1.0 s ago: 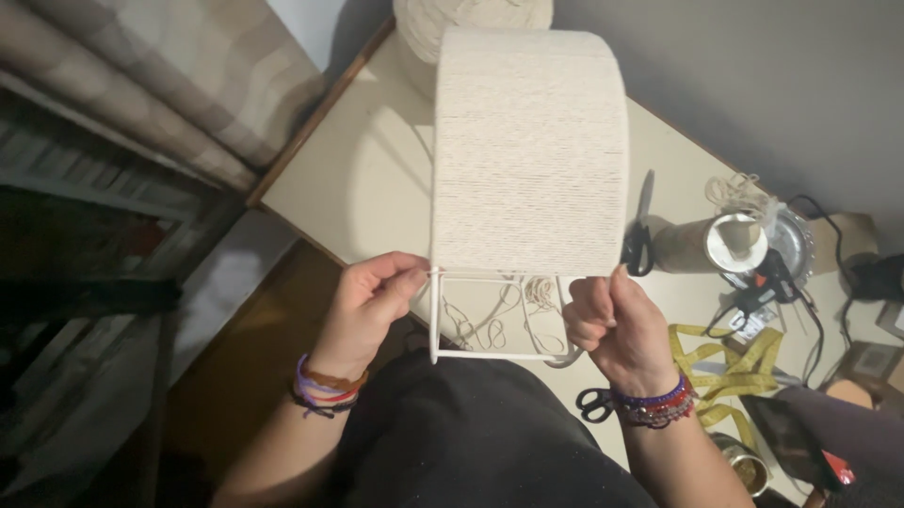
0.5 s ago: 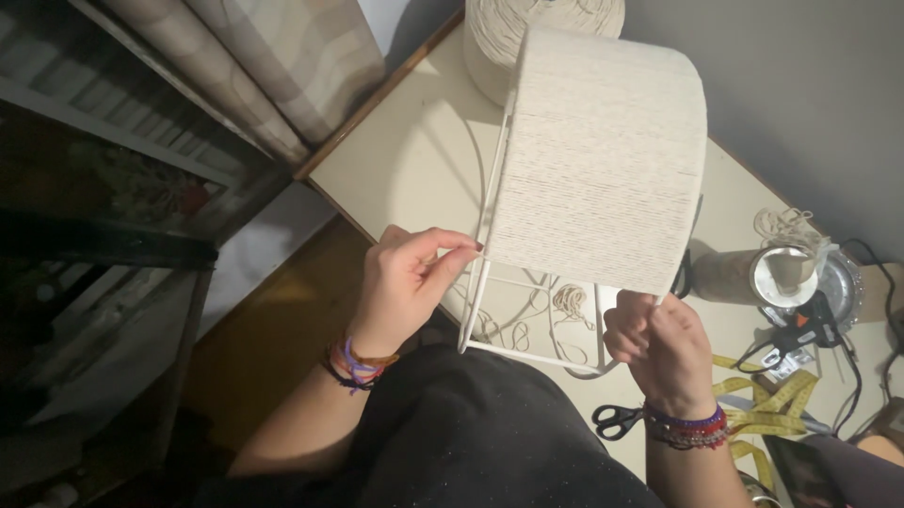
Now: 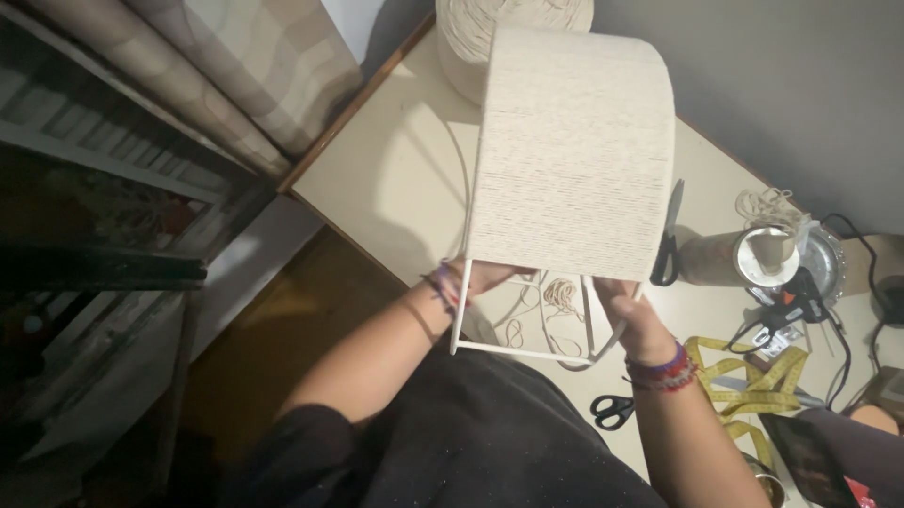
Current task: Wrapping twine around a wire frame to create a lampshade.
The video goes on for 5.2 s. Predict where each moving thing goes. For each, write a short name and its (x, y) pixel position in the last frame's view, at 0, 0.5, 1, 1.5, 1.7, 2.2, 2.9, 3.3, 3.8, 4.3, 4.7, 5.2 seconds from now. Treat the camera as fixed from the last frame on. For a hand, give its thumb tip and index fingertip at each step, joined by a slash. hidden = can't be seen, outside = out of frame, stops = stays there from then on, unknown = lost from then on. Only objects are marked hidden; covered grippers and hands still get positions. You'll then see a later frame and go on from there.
loose strand of cream twine: (544, 279) (530, 295) (555, 308) (515, 294) (493, 316) (504, 289) (503, 286) (516, 255) (552, 260) (556, 302) (535, 291) (535, 295)
left hand: (505, 250)/(511, 246) (459, 257)/(482, 271) (466, 266)/(475, 274) (469, 296)/(471, 286) (467, 303)/(474, 279) (437, 281)/(438, 244) (463, 227)/(476, 227) (552, 232)/(560, 235) (431, 189)/(434, 180) (472, 255)/(442, 252) (498, 274)/(521, 288) (497, 269)/(488, 300)
right hand: (612, 301)/(576, 238) (620, 287)/(596, 280) (668, 276)/(647, 282) (472, 342)/(451, 318) (515, 371)/(505, 346) (600, 300)/(597, 287) (599, 296)/(565, 292) (595, 308)/(549, 256) (589, 280)/(569, 280) (655, 276)/(640, 293) (563, 305)/(556, 301) (594, 338)/(592, 332)

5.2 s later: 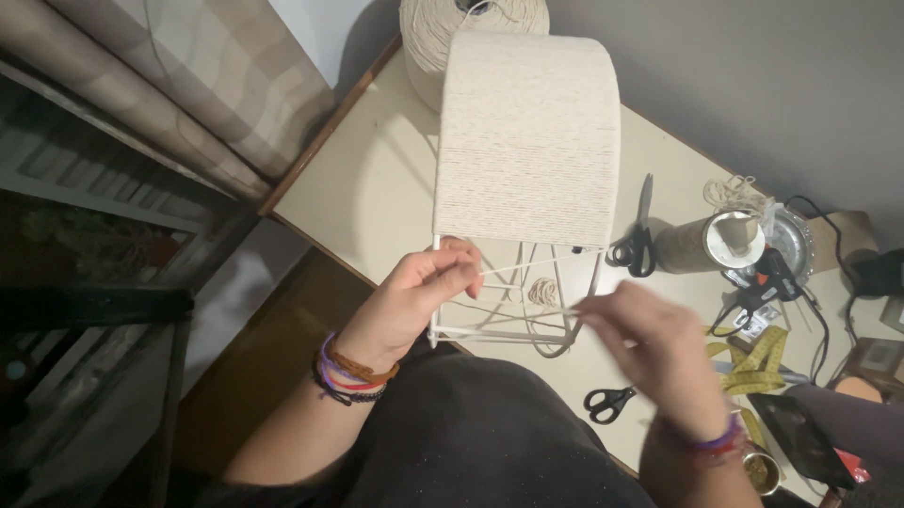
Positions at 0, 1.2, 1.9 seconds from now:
right hand: (577, 326)/(574, 321) (551, 295)/(548, 273) (604, 290)/(615, 273)

